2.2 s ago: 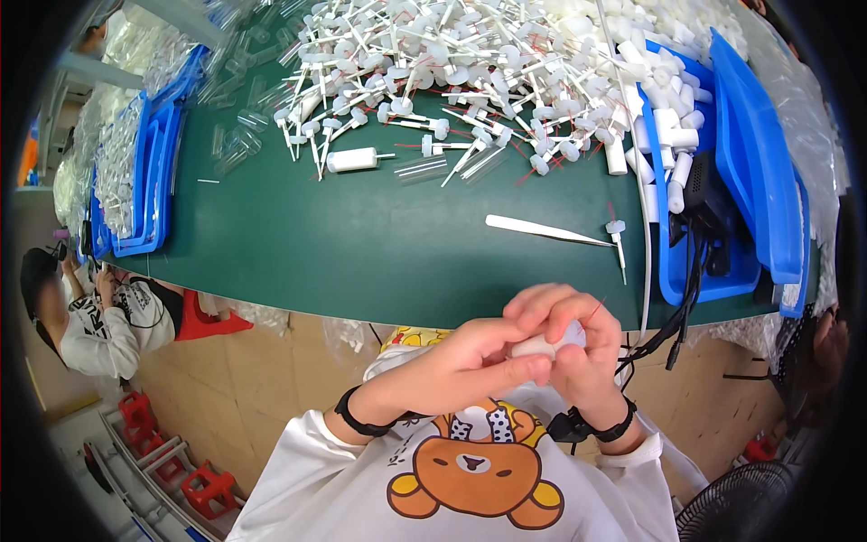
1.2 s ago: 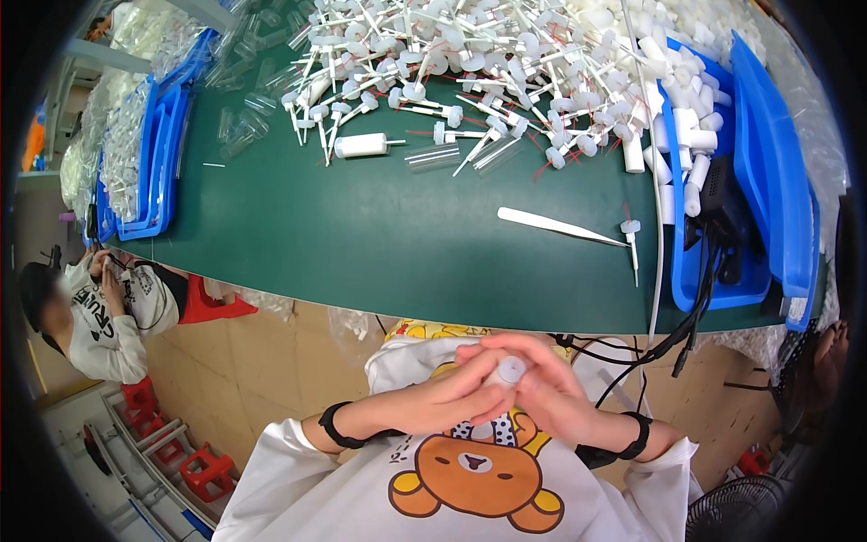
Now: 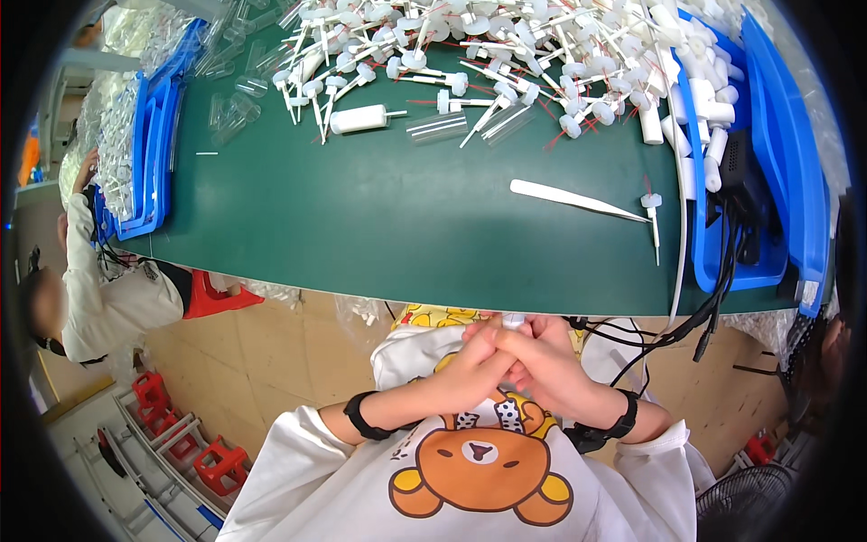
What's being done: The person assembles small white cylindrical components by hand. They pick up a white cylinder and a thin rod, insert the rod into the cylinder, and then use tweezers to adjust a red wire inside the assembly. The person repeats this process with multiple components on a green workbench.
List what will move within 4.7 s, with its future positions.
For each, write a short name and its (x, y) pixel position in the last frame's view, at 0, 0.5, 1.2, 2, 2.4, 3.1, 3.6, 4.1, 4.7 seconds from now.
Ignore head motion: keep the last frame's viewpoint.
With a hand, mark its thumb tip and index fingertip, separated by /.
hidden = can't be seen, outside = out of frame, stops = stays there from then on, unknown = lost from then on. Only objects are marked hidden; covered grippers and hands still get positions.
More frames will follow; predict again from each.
white cylinder assembly with red wires: (512, 322) (509, 319) (512, 329) (496, 347) (487, 372) (495, 406) (491, 391) (506, 359) (536, 427)
metal tweezers: (576, 201) (576, 201) (576, 201) (576, 201) (576, 201) (576, 201) (576, 201) (573, 179) (716, 433)
left hand: (521, 344)/(527, 348) (516, 334)/(519, 344) (511, 348)/(527, 328) (491, 380)/(500, 325) (501, 407)/(479, 350) (507, 431)/(493, 379) (503, 424)/(491, 373) (502, 366)/(538, 315) (498, 428)/(585, 397)
right hand: (494, 330)/(500, 335) (487, 320)/(474, 320) (491, 352)/(489, 311) (500, 393)/(510, 287) (545, 385)/(567, 304) (546, 406)/(538, 379) (600, 347)/(598, 313) (605, 226)/(606, 176) (709, 474)/(749, 415)

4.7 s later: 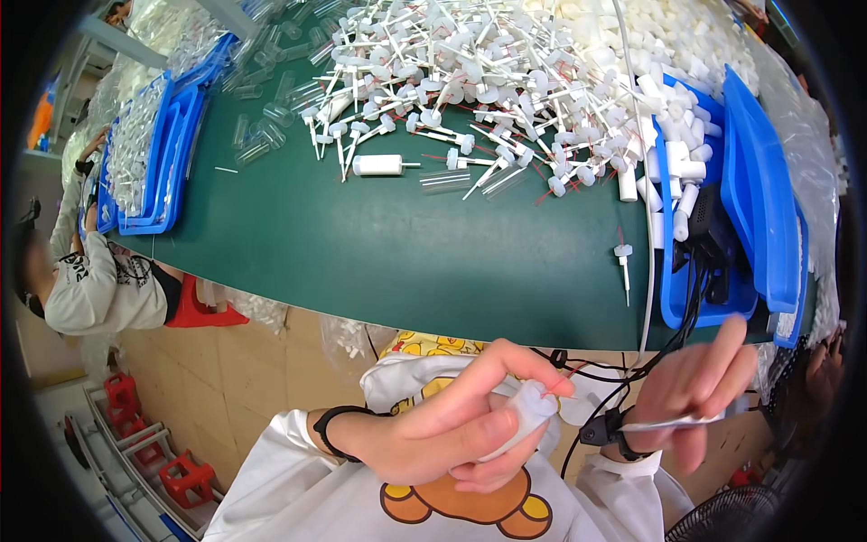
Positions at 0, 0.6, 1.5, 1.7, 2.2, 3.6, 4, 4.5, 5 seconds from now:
white cylinder assembly with red wires: (522, 416) (534, 427) (534, 407) (532, 407) (528, 408) (522, 444) (525, 440) (530, 436) (533, 433)
metal tweezers: (673, 423) (649, 461) (607, 473) (607, 471) (611, 454) (630, 479) (613, 484) (603, 477) (603, 473)
left hand: (493, 410)/(560, 397) (507, 432)/(556, 419) (521, 417)/(566, 389) (521, 418)/(565, 388) (518, 437)/(558, 385) (535, 478)/(567, 408) (536, 469)/(564, 409) (545, 462)/(574, 402) (544, 460)/(577, 400)
right hand: (675, 462)/(705, 411) (639, 464)/(633, 448) (563, 482)/(595, 444) (564, 480)/(593, 440) (593, 472)/(613, 436) (579, 516)/(616, 472) (558, 513)/(608, 473) (560, 505)/(603, 473) (567, 500)/(604, 467)

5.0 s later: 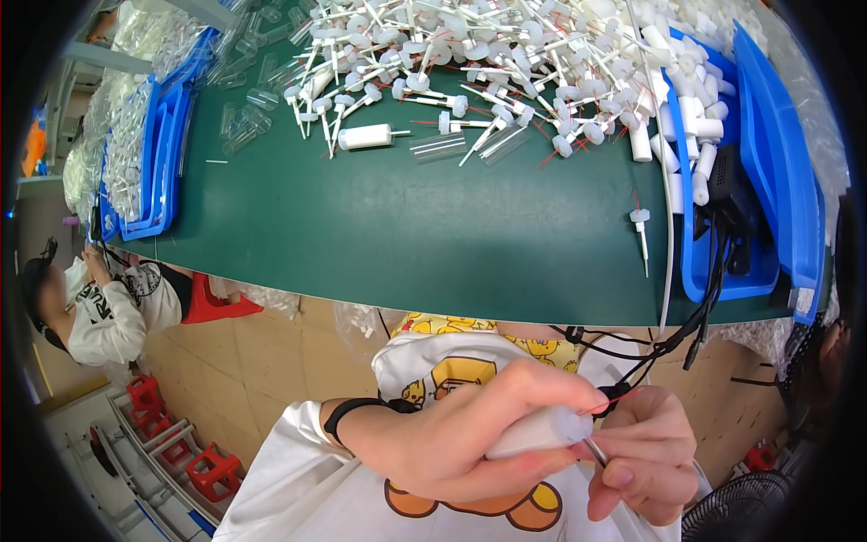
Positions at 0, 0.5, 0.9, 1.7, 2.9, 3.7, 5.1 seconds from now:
white cylinder assembly with red wires: (539, 431) (543, 427) (541, 423) (525, 428) (523, 403) (533, 410) (484, 324)
metal tweezers: (616, 478) (623, 474) (626, 451) (674, 436) (651, 420) (652, 351) (587, 234)
left hand: (552, 459)/(589, 395) (554, 454)/(587, 386) (558, 450)/(591, 380) (518, 462)/(560, 379) (522, 427)/(555, 357) (527, 451)/(535, 354) (488, 352)/(454, 293)
right hand: (576, 502)/(618, 470) (584, 504)/(624, 464) (600, 489)/(642, 444) (638, 487)/(693, 422) (673, 419)/(659, 396) (660, 317)/(655, 321) (604, 252)/(593, 218)

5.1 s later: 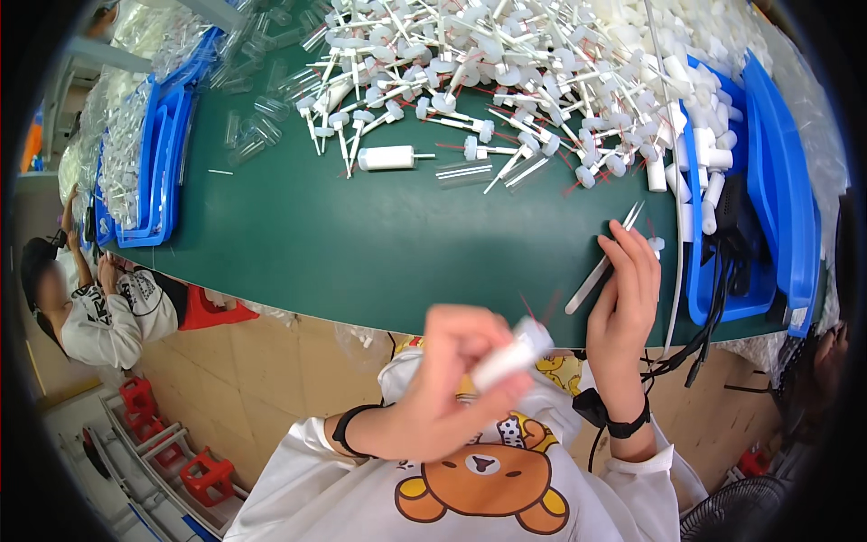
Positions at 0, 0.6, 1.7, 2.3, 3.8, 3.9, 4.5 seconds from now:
white cylinder assembly with red wires: (512, 356) (433, 235) stops
white cylinder: (656, 175) (656, 175) (656, 176) (667, 187) (552, 333) (552, 333) (561, 365)
left hand: (516, 383)/(488, 330) (424, 294)/(426, 280) (492, 309)/(492, 299) (503, 318)/(506, 303) (550, 346)/(563, 306) (551, 345)/(563, 306) (562, 355)/(576, 329)
right hand: (617, 279)/(608, 247) (601, 245)/(598, 230) (652, 217)/(654, 203) (657, 229)/(657, 208) (569, 357)/(569, 318) (570, 356)/(570, 318) (561, 361)/(563, 325)

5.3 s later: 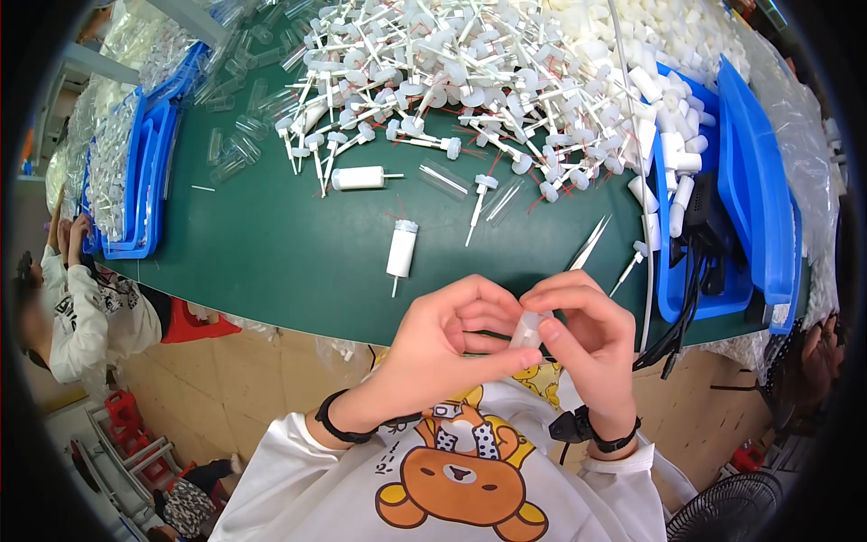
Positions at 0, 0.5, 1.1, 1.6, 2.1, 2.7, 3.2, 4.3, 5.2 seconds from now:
white cylinder: (523, 341) (518, 325) (514, 233) (536, 398) (582, 359) (550, 382) (538, 370) (521, 372) (475, 407)
thin rod with cap and red wire: (534, 325) (522, 314) (496, 221) (520, 401) (605, 333) (582, 384) (569, 364) (553, 361) (488, 398)
clear plastic tube: (501, 201) (501, 201) hidden hidden (562, 386) (521, 382) (512, 377) (505, 381) hidden
left hand: (529, 352)/(521, 317) (498, 330)/(502, 315) (507, 346)/(514, 340) (487, 323)/(518, 315) (469, 322)/(471, 283) (518, 400)/(524, 360) (528, 399)/(508, 370) (527, 398)/(526, 369) (487, 417)/(488, 427)
right hand: (538, 331)/(531, 306) (496, 348)/(496, 291) (501, 242)/(507, 211) (500, 413)/(489, 384) (590, 374)/(570, 317) (524, 398)/(553, 360) (512, 398)/(528, 354) (532, 376)/(531, 352) (456, 458)/(460, 377)

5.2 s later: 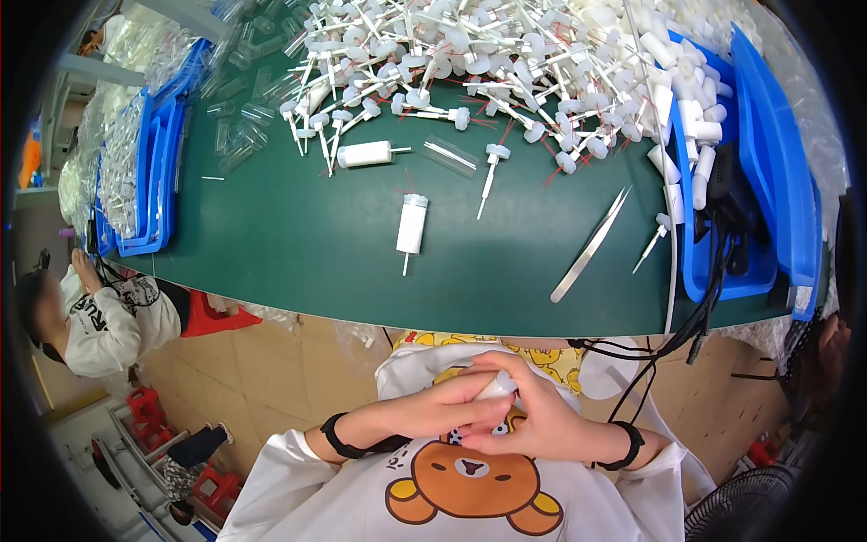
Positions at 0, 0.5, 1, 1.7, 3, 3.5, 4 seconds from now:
white cylinder: (492, 392) (495, 354) (488, 350) (494, 346) (481, 350) (488, 351) (493, 350)
thin rod with cap and red wire: (505, 382) (496, 343) (495, 341) (499, 338) (483, 339) (487, 342) (493, 343)
left hand: (504, 402)/(505, 413) (505, 359)/(508, 361) (498, 354)/(504, 361) (504, 360)/(514, 346) (501, 350)/(501, 360) (510, 344)/(513, 359) (521, 357)/(522, 359)
right hand: (471, 446)/(477, 360) (467, 366)/(467, 352) (459, 352)/(458, 340) (476, 356)/(470, 339) (466, 360)/(465, 347) (490, 368)/(484, 352) (497, 359)/(497, 361)

